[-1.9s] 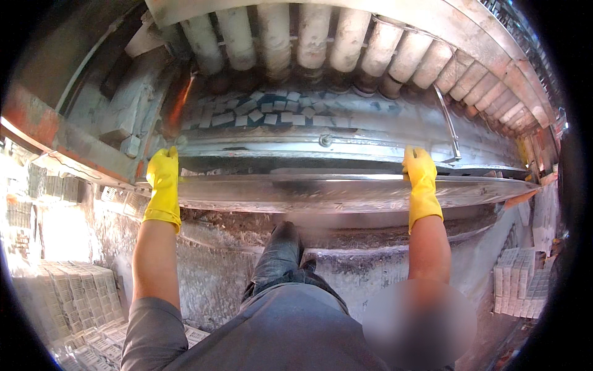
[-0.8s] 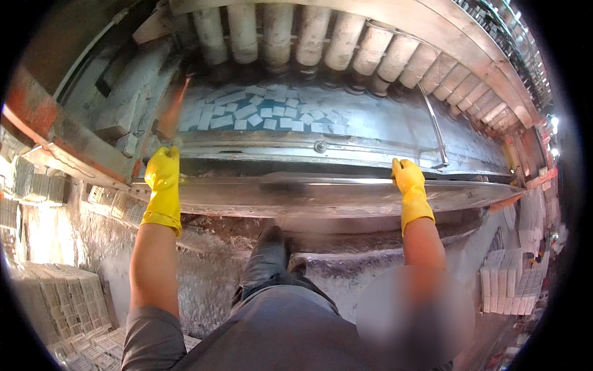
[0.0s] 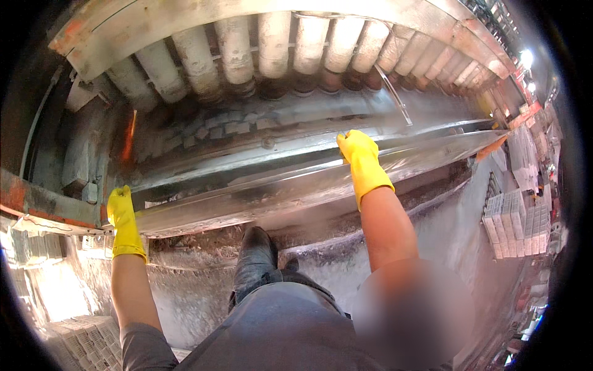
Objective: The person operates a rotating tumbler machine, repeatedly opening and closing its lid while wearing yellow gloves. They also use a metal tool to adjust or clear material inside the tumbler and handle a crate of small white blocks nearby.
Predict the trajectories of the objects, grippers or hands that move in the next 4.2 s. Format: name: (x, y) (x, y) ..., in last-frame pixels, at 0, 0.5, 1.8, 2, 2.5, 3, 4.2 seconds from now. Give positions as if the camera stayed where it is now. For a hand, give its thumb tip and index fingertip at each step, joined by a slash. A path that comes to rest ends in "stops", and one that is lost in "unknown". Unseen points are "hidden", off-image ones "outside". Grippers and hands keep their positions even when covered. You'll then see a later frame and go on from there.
long stainless steel machine lid: (310, 184) (305, 183) (271, 202) (267, 200) (278, 216) (271, 228) (249, 244)
left hand: (126, 186)/(121, 191) (126, 184)/(122, 191) (130, 181)/(127, 187) (130, 182)/(127, 188) (131, 195)/(127, 201) (139, 205)/(135, 208) (155, 227)/(149, 225)
right hand: (340, 136)/(347, 143) (338, 132)/(347, 136) (344, 130)/(355, 133) (350, 131)/(361, 131) (347, 143)/(356, 149) (357, 148)/(363, 149) (307, 181)/(319, 179)

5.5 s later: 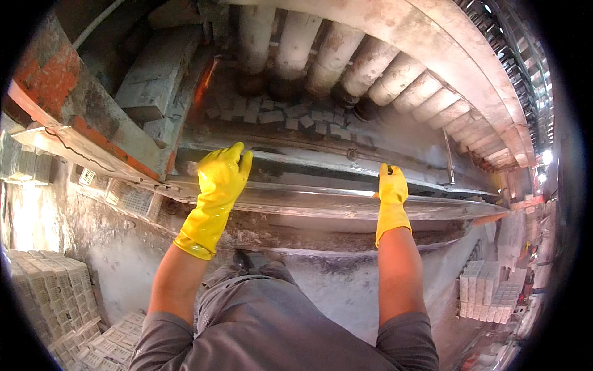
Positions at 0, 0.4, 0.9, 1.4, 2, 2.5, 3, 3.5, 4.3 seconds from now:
long stainless steel machine lid: (338, 204) (338, 197) (340, 189) (338, 173) (321, 191) (311, 203) (314, 195) (310, 196) (317, 198)
left hand: (248, 154)/(241, 146) (248, 146)/(241, 141) (249, 135)/(241, 134) (251, 122)/(243, 126) (271, 138)/(261, 138) (271, 159)/(260, 157) (267, 161)/(261, 139) (269, 170)/(261, 157) (235, 157)/(235, 155)
right hand: (383, 164)/(387, 169) (384, 158)/(386, 163) (382, 150)/(386, 156) (381, 137)/(386, 144) (367, 140)/(372, 145) (330, 151)/(338, 156) (334, 147)/(341, 153) (328, 157)/(336, 158) (351, 188)/(364, 176)

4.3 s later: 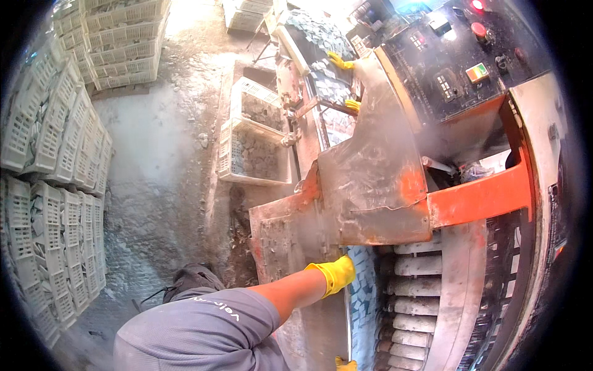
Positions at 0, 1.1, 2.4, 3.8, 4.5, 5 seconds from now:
long stainless steel machine lid: (324, 339) (321, 339) (330, 341) (334, 362) (322, 365) (324, 365)
left hand: (338, 279)/(337, 277) (330, 286)/(337, 278) (323, 281)/(332, 264) (342, 260)/(342, 249) (333, 230)/(331, 221) (335, 225)/(330, 218)
right hand: (335, 353)/(344, 355) (334, 354)/(342, 360) (357, 362)/(358, 363) outside stops

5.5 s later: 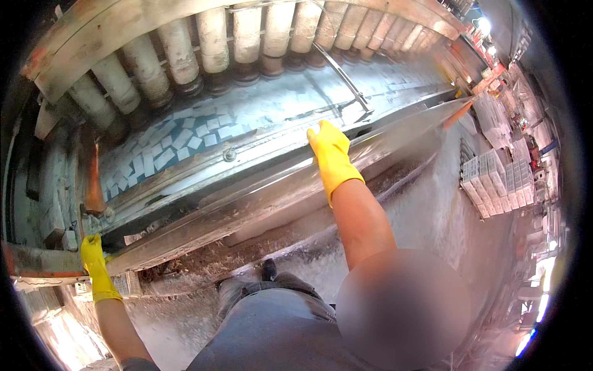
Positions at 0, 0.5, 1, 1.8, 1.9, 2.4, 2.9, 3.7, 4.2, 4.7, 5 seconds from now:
long stainless steel machine lid: (283, 187) (274, 193) (260, 199) (249, 201) (248, 201) (246, 187) (259, 175) (287, 178) stops
right hand: (312, 130)/(324, 126) (314, 129)/(327, 122) (317, 126)/(329, 120) (317, 120)/(326, 117) (315, 119)/(326, 115) (308, 111)/(319, 108) (302, 111)/(315, 106) (300, 120)/(312, 117) (300, 121)/(313, 116) (300, 122)/(311, 120) (300, 122)/(311, 121)

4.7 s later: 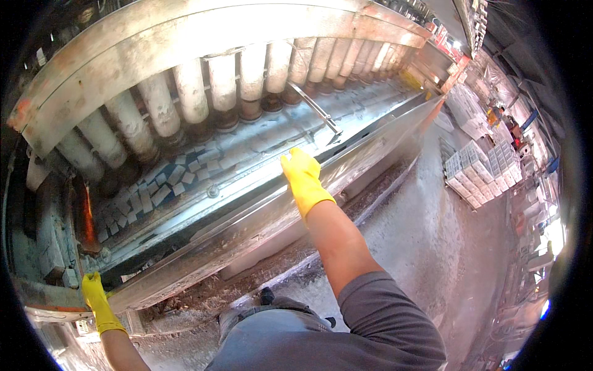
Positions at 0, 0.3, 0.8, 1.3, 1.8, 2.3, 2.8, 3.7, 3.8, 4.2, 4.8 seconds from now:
long stainless steel machine lid: (276, 210) (274, 210) (275, 211) (264, 217) (247, 226) (237, 231) (227, 235) (203, 234) (201, 239) (205, 251) (224, 245)
left hand: (95, 272)/(93, 276) (94, 272)/(91, 276) (96, 273)/(92, 276) (97, 273)/(92, 276) (97, 273)/(92, 277) (96, 271)/(92, 274) (93, 269)/(90, 273) (91, 259)/(88, 263) (91, 260)/(89, 264) (95, 269)/(92, 271) (105, 278)/(98, 272)
right hand: (282, 157)/(292, 153) (282, 157)/(292, 155) (282, 158)/(293, 154) (286, 156)/(297, 150) (286, 153)/(297, 147) (287, 150)/(298, 143) (291, 144)/(301, 140) (271, 149)/(286, 148) (268, 151)/(284, 149) (271, 158)/(289, 156) (277, 165)/(296, 161)

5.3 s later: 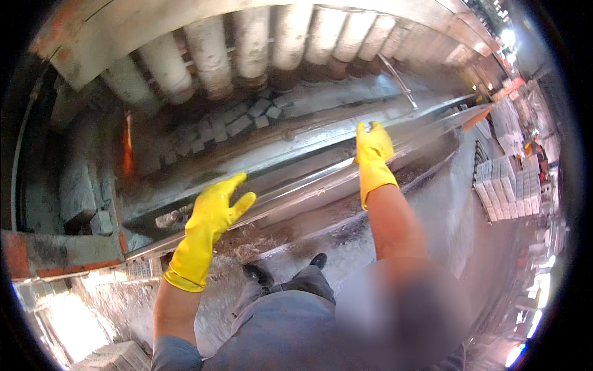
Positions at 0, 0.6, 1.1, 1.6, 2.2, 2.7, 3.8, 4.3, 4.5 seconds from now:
long stainless steel machine lid: (324, 182) (379, 166) (391, 151) (394, 158) (423, 149) (434, 138) (434, 130) (441, 132) (443, 135)
left hand: (252, 198)/(241, 177) (295, 187)/(284, 162) (290, 187)/(277, 159) (305, 175)/(296, 147) (405, 140)/(408, 119) (432, 134)/(434, 115) (431, 128)/(419, 123) (430, 136)/(417, 130) (432, 140)/(421, 133)
right hand: (359, 123)/(373, 124) (358, 126)/(368, 118) (380, 295)/(379, 289) (371, 313)/(369, 312) (399, 300)/(399, 298) (406, 278)/(407, 275) (459, 97)/(457, 95) (457, 103)/(458, 108) (460, 104)/(462, 112)

